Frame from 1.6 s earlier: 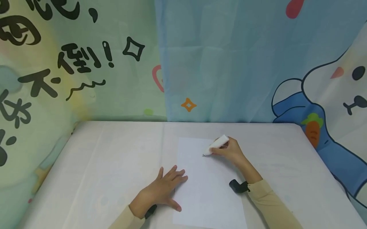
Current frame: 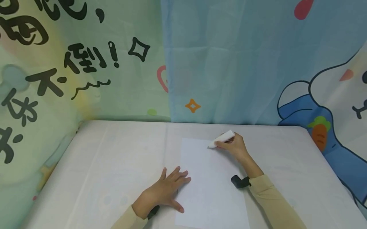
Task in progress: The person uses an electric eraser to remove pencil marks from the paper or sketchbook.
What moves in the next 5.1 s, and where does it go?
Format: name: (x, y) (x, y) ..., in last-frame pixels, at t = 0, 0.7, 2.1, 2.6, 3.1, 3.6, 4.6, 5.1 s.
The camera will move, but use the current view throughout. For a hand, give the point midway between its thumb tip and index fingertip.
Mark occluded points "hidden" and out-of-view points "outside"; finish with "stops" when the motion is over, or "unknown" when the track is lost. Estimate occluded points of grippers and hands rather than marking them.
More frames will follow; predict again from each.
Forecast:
right hand: (228, 138) (228, 137) (228, 138) (227, 139) (227, 139) (226, 140) (225, 143) (225, 144)

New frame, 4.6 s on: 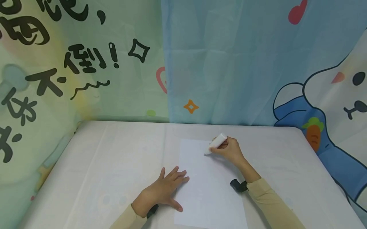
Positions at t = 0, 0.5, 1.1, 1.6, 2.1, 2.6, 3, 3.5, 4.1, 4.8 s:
white electric eraser: (216, 143) (216, 144) (216, 145) (216, 143) (217, 140) (217, 140) (217, 142) (216, 144) (215, 145) (233, 150)
right hand: (223, 143) (223, 144) (222, 146) (222, 143) (223, 140) (224, 140) (223, 141) (222, 144) (222, 145) (241, 144)

